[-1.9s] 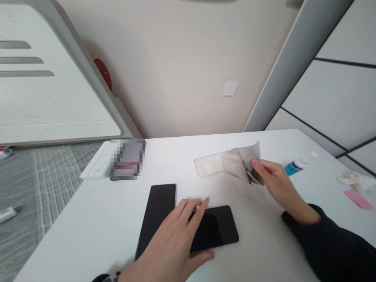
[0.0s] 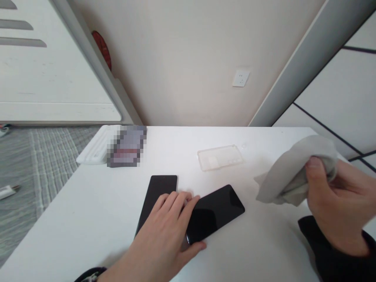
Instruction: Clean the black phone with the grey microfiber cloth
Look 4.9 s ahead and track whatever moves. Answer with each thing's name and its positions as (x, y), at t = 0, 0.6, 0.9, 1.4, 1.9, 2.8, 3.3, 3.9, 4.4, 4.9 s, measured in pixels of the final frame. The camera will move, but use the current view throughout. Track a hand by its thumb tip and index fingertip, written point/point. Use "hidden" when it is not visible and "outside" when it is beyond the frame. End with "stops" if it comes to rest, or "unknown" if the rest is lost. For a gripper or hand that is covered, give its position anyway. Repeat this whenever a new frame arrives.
grey microfiber cloth: (294, 171) (227, 214) (223, 206) (223, 209) (211, 210) (222, 200) (214, 215) (224, 203) (220, 209) (214, 210)
black phone with pink edge: (213, 214) (210, 227) (208, 222) (204, 230) (212, 214) (205, 217) (226, 208) (206, 220) (202, 229) (223, 193)
left hand: (200, 242)/(199, 200) (210, 251)/(202, 205) (205, 245)/(200, 204) (207, 243)/(199, 192) (205, 244)/(199, 190) (205, 232)/(200, 186) (191, 232)/(201, 183) (209, 241)/(200, 184) (201, 231)/(200, 184) (205, 237)/(203, 183)
right hand: (305, 165)/(317, 190) (245, 216)/(228, 203) (231, 200)/(220, 186) (228, 269)/(209, 210) outside/(204, 214) (219, 240)/(212, 191) (226, 279)/(203, 217) (219, 250)/(212, 196) (225, 273)/(204, 210) (221, 279)/(200, 218)

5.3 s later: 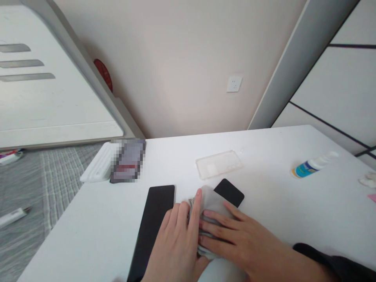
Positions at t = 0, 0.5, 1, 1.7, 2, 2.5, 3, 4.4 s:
grey microfiber cloth: (213, 219) (213, 220) (224, 200) (223, 215) (215, 224) (221, 220) (232, 202) (217, 224)
black phone with pink edge: (224, 199) (225, 199) (212, 221) (220, 212) (226, 199) (230, 190) (212, 214) (226, 198)
left hand: (205, 243)/(201, 193) (200, 243)/(199, 192) (208, 240)/(198, 190) (203, 240)/(200, 192) (195, 248)/(200, 194) (200, 240)/(198, 193) stops
right hand: outside/(200, 235) outside/(200, 230) (223, 236)/(213, 192) (225, 250)/(207, 211) (219, 260)/(199, 230) (227, 259)/(208, 218) (233, 250)/(218, 196) (229, 272)/(206, 227)

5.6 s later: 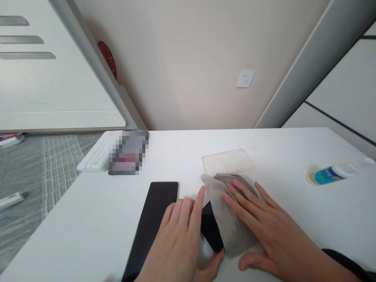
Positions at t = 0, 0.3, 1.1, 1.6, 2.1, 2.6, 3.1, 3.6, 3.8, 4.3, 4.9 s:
grey microfiber cloth: (234, 213) (227, 224) (228, 228) (224, 229) (235, 209) (240, 204) (227, 230) (228, 228) (239, 211) (226, 232) (242, 201)
black phone with pink edge: (215, 224) (234, 190) (235, 195) (236, 192) (219, 230) (221, 228) (235, 199) (233, 187) (218, 233) (234, 198) (218, 223)
left hand: (210, 247)/(204, 191) (204, 246)/(208, 192) (204, 248)/(208, 193) (206, 245)/(208, 192) (209, 251)/(206, 191) (209, 256)/(207, 193) (205, 257)/(207, 194) (207, 256)/(205, 193) (204, 252)/(207, 193) (200, 250)/(208, 194) (201, 249)/(207, 195)
right hand: (236, 269)/(226, 196) outside/(211, 231) (231, 270)/(212, 230) (230, 278)/(208, 229) (237, 245)/(224, 197) (232, 253)/(221, 200) (237, 276)/(214, 239) outside/(212, 227) (237, 264)/(220, 208) (233, 279)/(209, 238) (239, 258)/(225, 198)

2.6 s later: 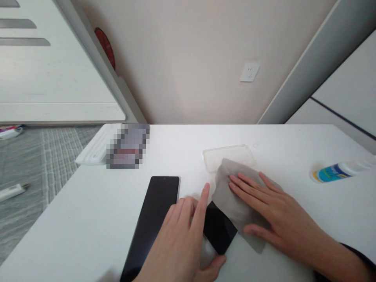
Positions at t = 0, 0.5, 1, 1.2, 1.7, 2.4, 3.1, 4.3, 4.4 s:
grey microfiber cloth: (242, 201) (228, 226) (229, 224) (241, 207) (227, 227) (243, 198) (243, 200) (237, 197) (236, 207)
black phone with pink edge: (222, 224) (236, 195) (236, 184) (219, 229) (236, 194) (219, 218) (220, 220) (221, 220) (217, 232)
left hand: (209, 250)/(208, 189) (205, 251)/(209, 189) (207, 250)/(207, 188) (205, 247)/(209, 189) (201, 245)/(210, 189) (202, 244)/(209, 190) (204, 241)/(209, 188) (211, 242)/(210, 189) (211, 246)/(210, 190)
right hand: (233, 248)/(223, 197) (237, 270)/(215, 235) (237, 281)/(213, 222) (237, 259)/(222, 204) (233, 274)/(210, 233) (239, 253)/(227, 194) (237, 251)/(226, 193) (236, 244)/(226, 191) (236, 275)/(219, 204)

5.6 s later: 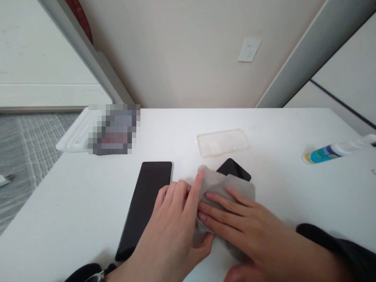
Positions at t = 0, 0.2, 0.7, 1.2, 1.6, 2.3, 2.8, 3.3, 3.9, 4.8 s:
grey microfiber cloth: (224, 208) (236, 177) (223, 202) (220, 204) (222, 199) (228, 195) (228, 196) (225, 198) (234, 183) (230, 189)
black phone with pink edge: (230, 175) (215, 199) (232, 167) (231, 168) (231, 165) (205, 211) (206, 212) (213, 198) (211, 201) (208, 209)
right hand: (232, 273)/(207, 205) (230, 217)/(222, 173) (226, 261)/(206, 197) (226, 253)/(205, 204) (225, 252)/(205, 201) (227, 253)/(207, 195) (231, 255)/(209, 197) (227, 257)/(206, 200) (231, 217)/(220, 173) (226, 247)/(213, 185)

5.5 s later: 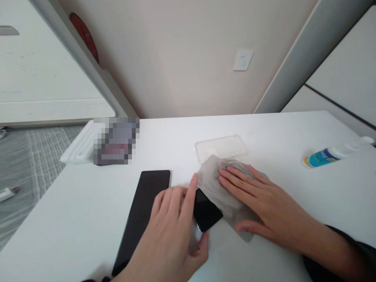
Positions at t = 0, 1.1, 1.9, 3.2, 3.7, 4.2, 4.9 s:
grey microfiber cloth: (232, 191) (214, 222) (219, 215) (208, 212) (208, 196) (203, 196) (201, 193)
black phone with pink edge: (209, 208) (226, 202) (223, 214) hidden hidden (186, 213) (180, 209)
left hand: (196, 227)/(199, 179) (198, 249)/(203, 250) (197, 245)/(201, 248) unknown
right hand: (228, 234)/(218, 183) (230, 277)/(200, 242) (235, 271)/(213, 214) (220, 258)/(192, 244) (224, 229)/(196, 216) (219, 201)/(206, 173) (229, 219)/(196, 167)

